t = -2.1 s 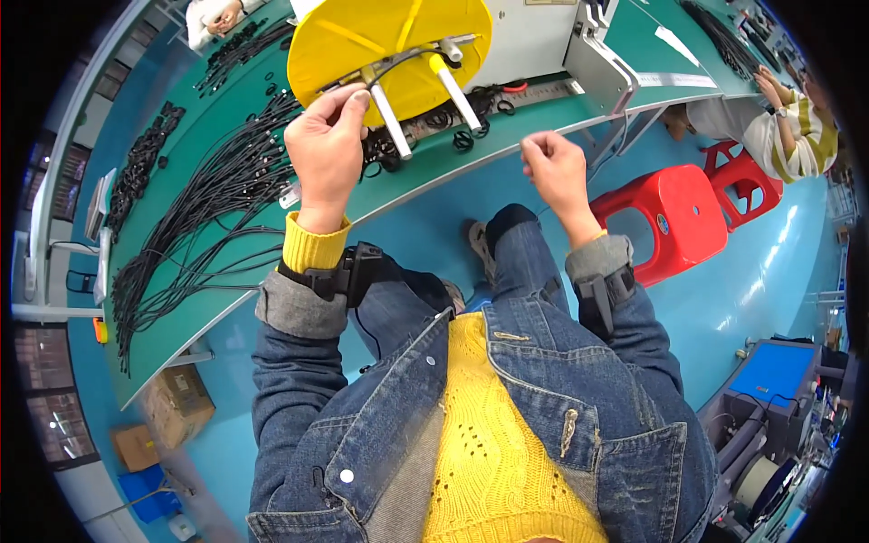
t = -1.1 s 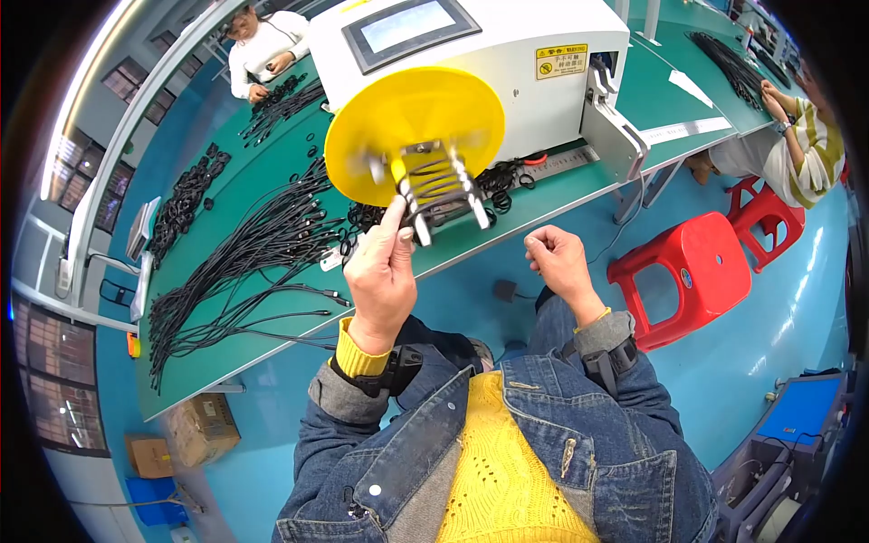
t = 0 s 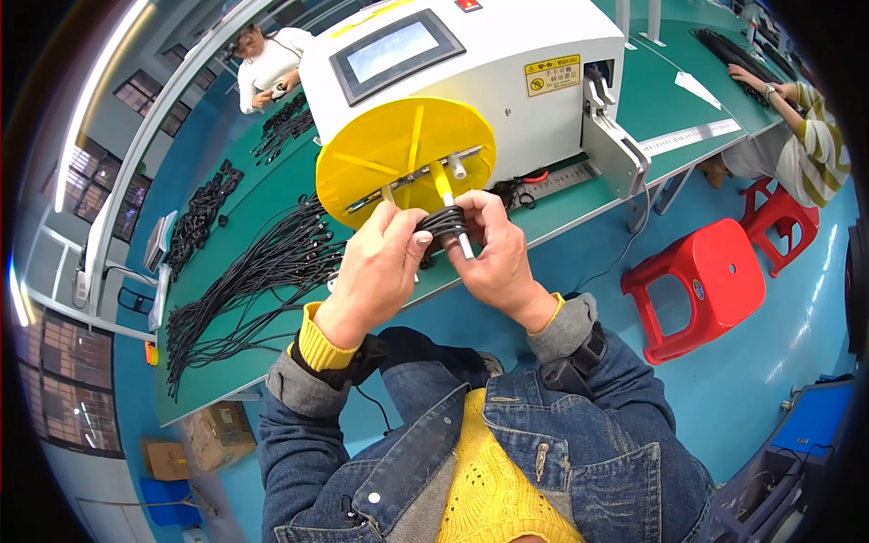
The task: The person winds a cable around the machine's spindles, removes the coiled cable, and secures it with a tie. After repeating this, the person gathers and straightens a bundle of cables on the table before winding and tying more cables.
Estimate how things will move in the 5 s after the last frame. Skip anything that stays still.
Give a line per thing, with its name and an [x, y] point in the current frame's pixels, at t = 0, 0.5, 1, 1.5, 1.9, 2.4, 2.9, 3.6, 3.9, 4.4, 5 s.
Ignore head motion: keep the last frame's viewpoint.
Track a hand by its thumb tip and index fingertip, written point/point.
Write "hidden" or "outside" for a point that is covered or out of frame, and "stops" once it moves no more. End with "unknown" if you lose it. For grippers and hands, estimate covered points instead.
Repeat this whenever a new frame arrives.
black cable: [443, 223] [416, 260] [458, 345] [466, 357] [471, 365] [475, 353] [469, 363] [469, 343] [469, 324] [442, 284] [434, 273]
black loop tie: [525, 200] [525, 200] [525, 200] [525, 200] [525, 200] [525, 200] [525, 200] [525, 200] [530, 201] [480, 272] [466, 271]
left hand: [433, 252]/[416, 211] [412, 281]/[418, 265] [465, 306]/[474, 302] [493, 361]/[493, 355] [492, 344]/[482, 368] [490, 347]/[488, 371] [483, 383]/[475, 390] [483, 363]/[477, 370] [489, 334]/[486, 345] [468, 283]/[471, 285] [459, 276]/[461, 286]
right hand: [445, 246]/[456, 194] [433, 281]/[449, 260] [464, 327]/[475, 313] [475, 344]/[484, 332] [482, 351]/[474, 341] [479, 344]/[478, 341] [482, 358]/[483, 347] [482, 338]/[479, 324] [534, 204]/[537, 198] [486, 285]/[487, 279] [472, 282]/[472, 277]

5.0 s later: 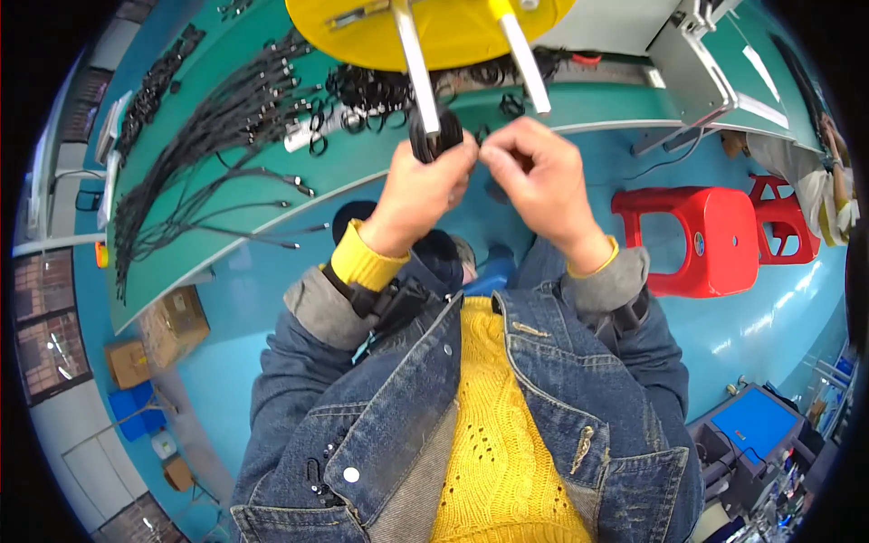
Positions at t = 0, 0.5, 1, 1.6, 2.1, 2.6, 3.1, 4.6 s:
black cable: [434, 136] [392, 126] [399, 125] [402, 110] [401, 93] [391, 160] [453, 200] [478, 220]
black loop tie: [483, 140] [441, 140] [450, 133] [482, 110] [528, 128] [504, 160] [481, 193] hidden
left hand: [470, 146]/[470, 159] [430, 135]/[431, 144] [436, 134]/[435, 142] [443, 121]/[440, 129] [424, 103]/[411, 90] [421, 170]/[421, 179] [479, 211]/[480, 204] [488, 239]/[477, 215]
right hand: [487, 156]/[489, 150] [448, 144]/[446, 140] [447, 133]/[445, 134] [489, 116]/[485, 117] [531, 131]/[528, 132] [488, 230]/[485, 232] [489, 197]/[485, 199] [459, 213]/[476, 189]

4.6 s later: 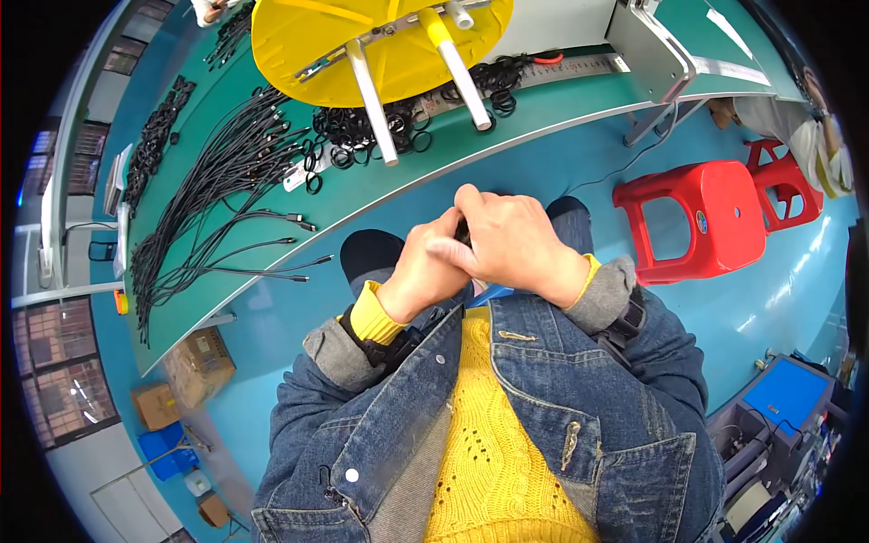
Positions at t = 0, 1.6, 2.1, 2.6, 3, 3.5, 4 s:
black cable: [463, 233] [143, 178] [142, 159] hidden hidden hidden hidden
black cable: [224, 270] [224, 270] [219, 271] [362, 209] [431, 100] [403, 36] [400, 60]
left hand: [482, 250]/[469, 228] [181, 204]/[180, 197] [221, 272]/[217, 260] [342, 229]/[350, 210] [400, 117]/[403, 98] [389, 51]/[383, 43] [342, 100]/[335, 83]
right hand: [447, 229]/[462, 204] [452, 262]/[458, 264] [447, 264]/[452, 265] [484, 250]/[471, 219] [518, 106]/[516, 69] [467, 50]/[494, 69] [523, 174]/[539, 187]

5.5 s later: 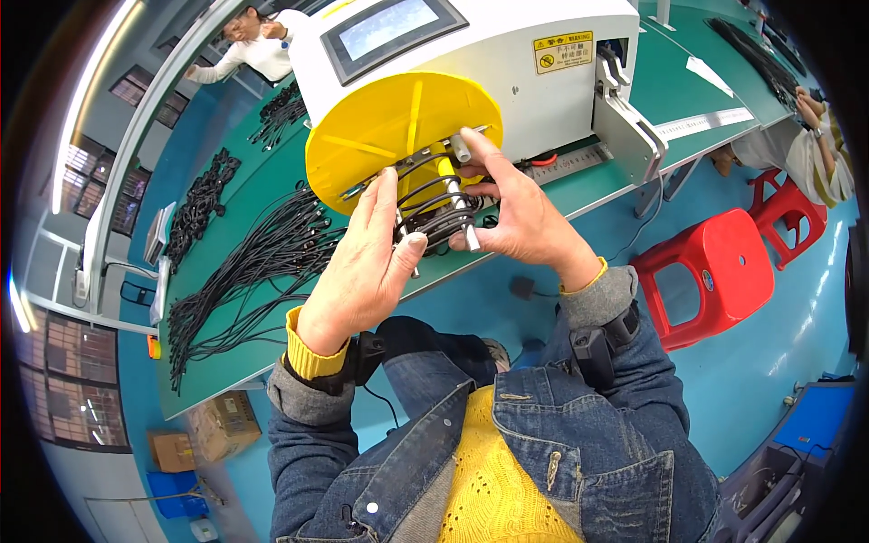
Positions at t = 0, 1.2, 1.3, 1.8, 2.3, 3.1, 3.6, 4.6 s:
black cable: [437, 210] [477, 337] [473, 343] [476, 336] [477, 342] [418, 306] [434, 308] [478, 337]
black loop tie: hidden [442, 246] [442, 246] [442, 246] [442, 246] [439, 243] [454, 344] [474, 341]
left hand: [419, 239]/[390, 176] [482, 308]/[500, 324] [484, 314]/[496, 333] [490, 340]/[491, 352] [493, 362]/[491, 370] [447, 310]/[448, 317] [456, 318]/[455, 323] [468, 334]/[496, 334]
right hand: [454, 241]/[462, 139] [475, 314]/[481, 298] [478, 319]/[485, 303] [471, 333]/[474, 320] [483, 335]/[475, 328] [450, 256]/[452, 252] [472, 357]/[466, 364] [475, 312]/[480, 308]

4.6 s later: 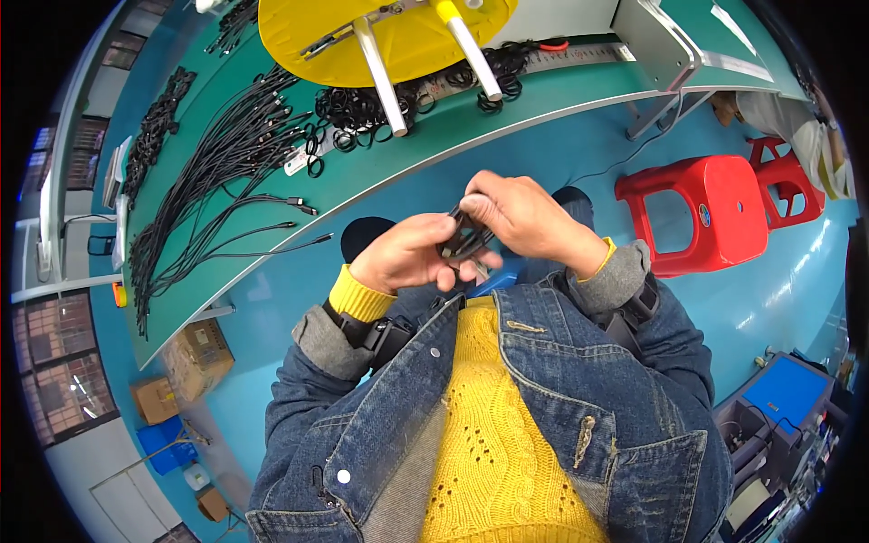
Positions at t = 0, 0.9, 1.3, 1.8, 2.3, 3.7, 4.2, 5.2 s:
black cable: [466, 236] [464, 231] [437, 213] [161, 144] hidden hidden hidden hidden
black cable: hidden [159, 169] [159, 169] [159, 169] [149, 204] [387, 22] [390, 20] [377, 31]
left hand: [459, 230]/[490, 233] [482, 251]/[473, 238] [463, 240]/[454, 237] [185, 166]/[173, 163] [172, 205]/[170, 199] [365, 45]/[366, 34] [348, 54]/[350, 40] [340, 95]/[331, 70]
right hand: [466, 204]/[470, 200] [444, 241]/[454, 223] [430, 224]/[448, 212] [454, 265]/[466, 262] [474, 251]/[477, 244] [476, 30]/[494, 35] [461, 27]/[480, 36] [543, 119]/[554, 128]

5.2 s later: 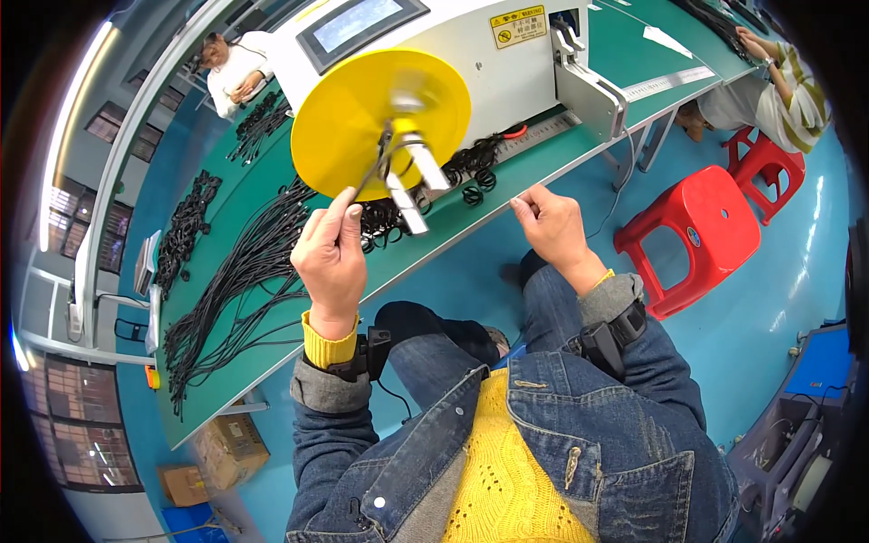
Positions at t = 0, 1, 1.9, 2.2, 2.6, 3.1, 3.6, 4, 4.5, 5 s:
black cable: [377, 163] [419, 174] [416, 174] [414, 174] [418, 177] [431, 185] [472, 258] [483, 319] [487, 333] [463, 332]
left hand: [359, 207]/[350, 189] [406, 186]/[395, 160] [418, 205]/[397, 172] [410, 196]/[386, 160] [408, 191]/[371, 157] [428, 195]/[406, 175] [475, 279]/[450, 271] [504, 324]/[489, 284] [514, 350]/[507, 341] [484, 352]/[478, 357]
right hand: [516, 200]/[527, 205] [453, 201]/[462, 198] [453, 191]/[443, 182] [452, 203]/[443, 189] [458, 172]/[450, 124] [433, 199]/[432, 140] [468, 255]/[477, 230] [483, 310]/[488, 297] [492, 318]/[497, 309] [461, 326]/[452, 312]

